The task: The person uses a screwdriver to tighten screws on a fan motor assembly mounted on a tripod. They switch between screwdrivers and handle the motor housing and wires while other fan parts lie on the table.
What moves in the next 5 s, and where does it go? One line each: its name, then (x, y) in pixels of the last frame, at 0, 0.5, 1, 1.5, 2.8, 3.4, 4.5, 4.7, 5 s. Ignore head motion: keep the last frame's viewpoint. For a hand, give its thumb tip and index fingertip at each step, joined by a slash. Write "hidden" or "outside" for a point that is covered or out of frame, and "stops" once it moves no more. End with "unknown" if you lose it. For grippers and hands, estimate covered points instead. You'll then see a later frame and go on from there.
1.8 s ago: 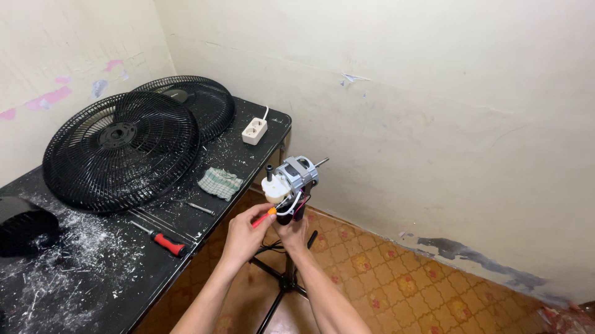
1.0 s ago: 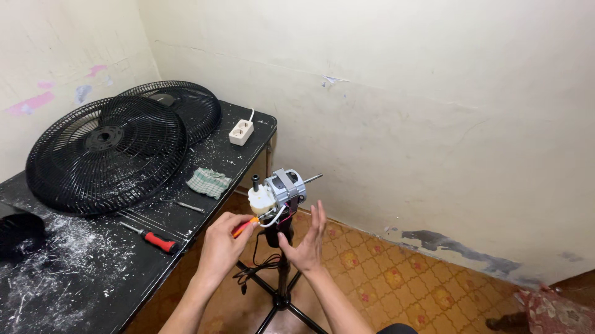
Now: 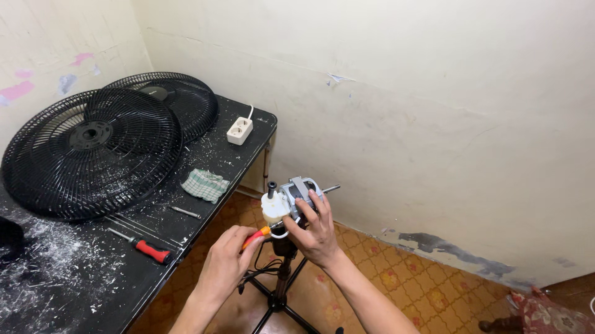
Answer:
orange-red screwdriver with yellow collar: (259, 235) (260, 234) (264, 239) (263, 240) (266, 237) (270, 237) (197, 251) (130, 281) (106, 296)
left hand: (260, 240)/(254, 231) (260, 240)/(254, 230) (263, 244)/(257, 236) (263, 245)/(256, 239) (271, 241)/(265, 231) (275, 241)/(266, 232) (205, 249)/(200, 244) (133, 260)/(130, 261) (101, 275)/(90, 280)
right hand: (288, 226)/(285, 217) (287, 228)/(285, 218) (287, 227)/(291, 218) (286, 228)/(288, 223) (290, 228)/(288, 221) (290, 229)/(291, 222) (292, 232)/(291, 228) (291, 230)/(288, 227) (287, 229)/(283, 226)

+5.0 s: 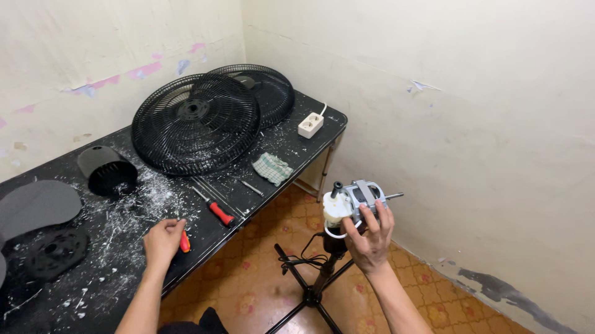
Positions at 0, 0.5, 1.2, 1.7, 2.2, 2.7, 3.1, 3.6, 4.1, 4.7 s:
orange-red screwdriver with yellow collar: (184, 239) (218, 200) (235, 195) (240, 193) stops
fan motor assembly on black stand: (354, 201) (354, 202) (355, 204) (349, 204) (342, 207) (341, 196) (337, 193) (339, 192) (340, 192) (349, 195)
left hand: (184, 221)/(175, 223) (210, 190)/(200, 178) (229, 186)/(230, 186) (271, 195)/(267, 195) (329, 233)/(329, 232) (331, 224)/(331, 218) (327, 218)/(328, 216) (325, 215)/(329, 211) (327, 214)/(328, 213) (338, 220)/(342, 220)
right hand: (347, 222)/(345, 217) (341, 223)/(345, 217) (347, 225)/(353, 221) (341, 231)/(350, 208) (344, 215)/(345, 179) (337, 198)/(347, 173) (333, 196)/(345, 174) (334, 195)/(345, 175) (335, 194)/(347, 174) (347, 197)/(355, 175)

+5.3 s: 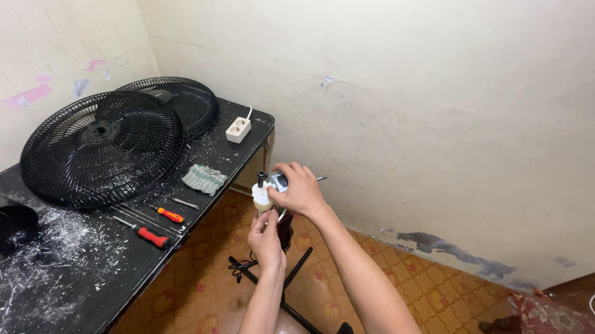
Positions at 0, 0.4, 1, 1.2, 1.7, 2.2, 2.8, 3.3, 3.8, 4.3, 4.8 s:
fan motor assembly on black stand: (276, 187) (273, 187) (270, 186) (270, 185) (270, 186) (270, 185) (269, 186) (267, 186) (267, 189) (266, 196) (272, 200)
small metal screw: hidden hidden hidden hidden hidden hidden hidden hidden hidden (233, 213) (254, 228)
left hand: (274, 212)/(277, 211) (269, 210)/(272, 209) (265, 208)/(269, 210) (265, 210)/(268, 210) (264, 209)/(269, 210) (266, 206)/(270, 215) (264, 207)/(265, 212) (262, 209)/(267, 208) (233, 219)/(237, 213) (223, 211)/(240, 217) (248, 221)/(254, 235)
right hand: (271, 189)/(276, 168) (268, 188)/(274, 167) (265, 188)/(271, 167) (264, 188)/(271, 167) (264, 188)/(272, 167) (264, 187)/(272, 167) (264, 188)/(271, 166) (262, 189)/(269, 168) (261, 193)/(269, 170) (264, 194)/(268, 180) (259, 233)/(258, 222)

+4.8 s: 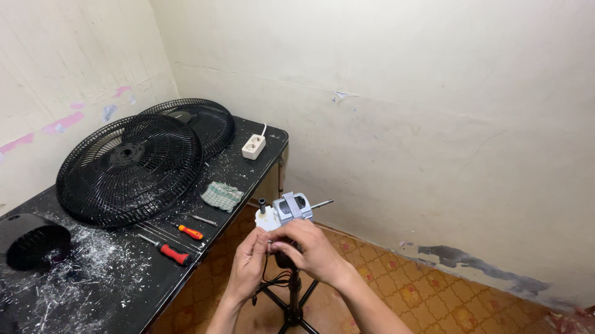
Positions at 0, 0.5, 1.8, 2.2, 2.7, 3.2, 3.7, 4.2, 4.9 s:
small metal screw: (270, 242) (293, 255) (309, 269) (290, 256) (278, 247) (207, 262) (99, 331) outside outside
left hand: (263, 235)/(270, 249) (286, 258)/(285, 252) (307, 275)/(304, 266) (263, 222)/(299, 210) (244, 215)/(278, 193) (160, 238)/(200, 207) (30, 328)/(85, 275) outside/(67, 316) outside/(44, 321)
right hand: (274, 247)/(273, 236) (294, 253)/(293, 254) (309, 270)/(308, 269) (299, 257)/(295, 251) (290, 253)/(284, 237) (221, 286)/(213, 261) outside/(96, 326) outside outside

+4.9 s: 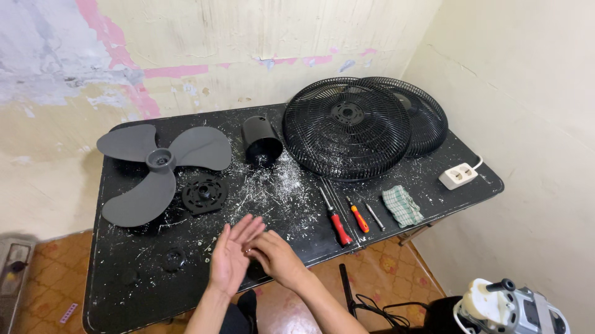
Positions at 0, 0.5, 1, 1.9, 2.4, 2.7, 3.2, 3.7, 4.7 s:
fan motor assembly on black stand: (511, 311) (511, 311) (511, 311) (511, 311) (511, 311) (511, 311) (511, 311) (503, 311) (513, 285)
left hand: (226, 226)/(249, 216) (198, 270)/(177, 234) (194, 268)/(183, 233) (193, 269)/(184, 236) (193, 250)/(191, 245) (281, 260)/(273, 257) outside/(440, 281) outside/(456, 315) (478, 322)/(461, 279)
right hand: (251, 254)/(250, 250) (222, 254)/(227, 249) (225, 257)/(228, 252) (234, 271)/(239, 258) (356, 296)/(360, 296) outside outside (504, 330)/(561, 326) (540, 300)/(548, 267)

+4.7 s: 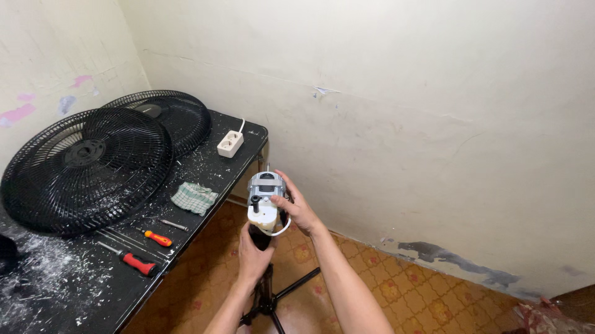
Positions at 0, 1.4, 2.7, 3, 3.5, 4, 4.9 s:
orange-red screwdriver with yellow collar: (156, 238) (158, 241) (288, 248) (276, 262) (266, 254) (266, 256) (279, 245)
fan motor assembly on black stand: (265, 199) (255, 212) (253, 212) (255, 218) (257, 211) stops
left hand: (276, 237)/(250, 219) (156, 231)/(138, 233) (278, 250)/(274, 230) (250, 249)/(245, 208) (254, 236)/(256, 213) (253, 235)/(255, 213) (259, 241)/(246, 201)
right hand: (272, 198)/(276, 172) (274, 219)/(270, 201) (296, 256)/(280, 247) (285, 264)/(269, 264) (276, 254)/(258, 257) (276, 253)/(258, 258) (283, 243)/(275, 249)

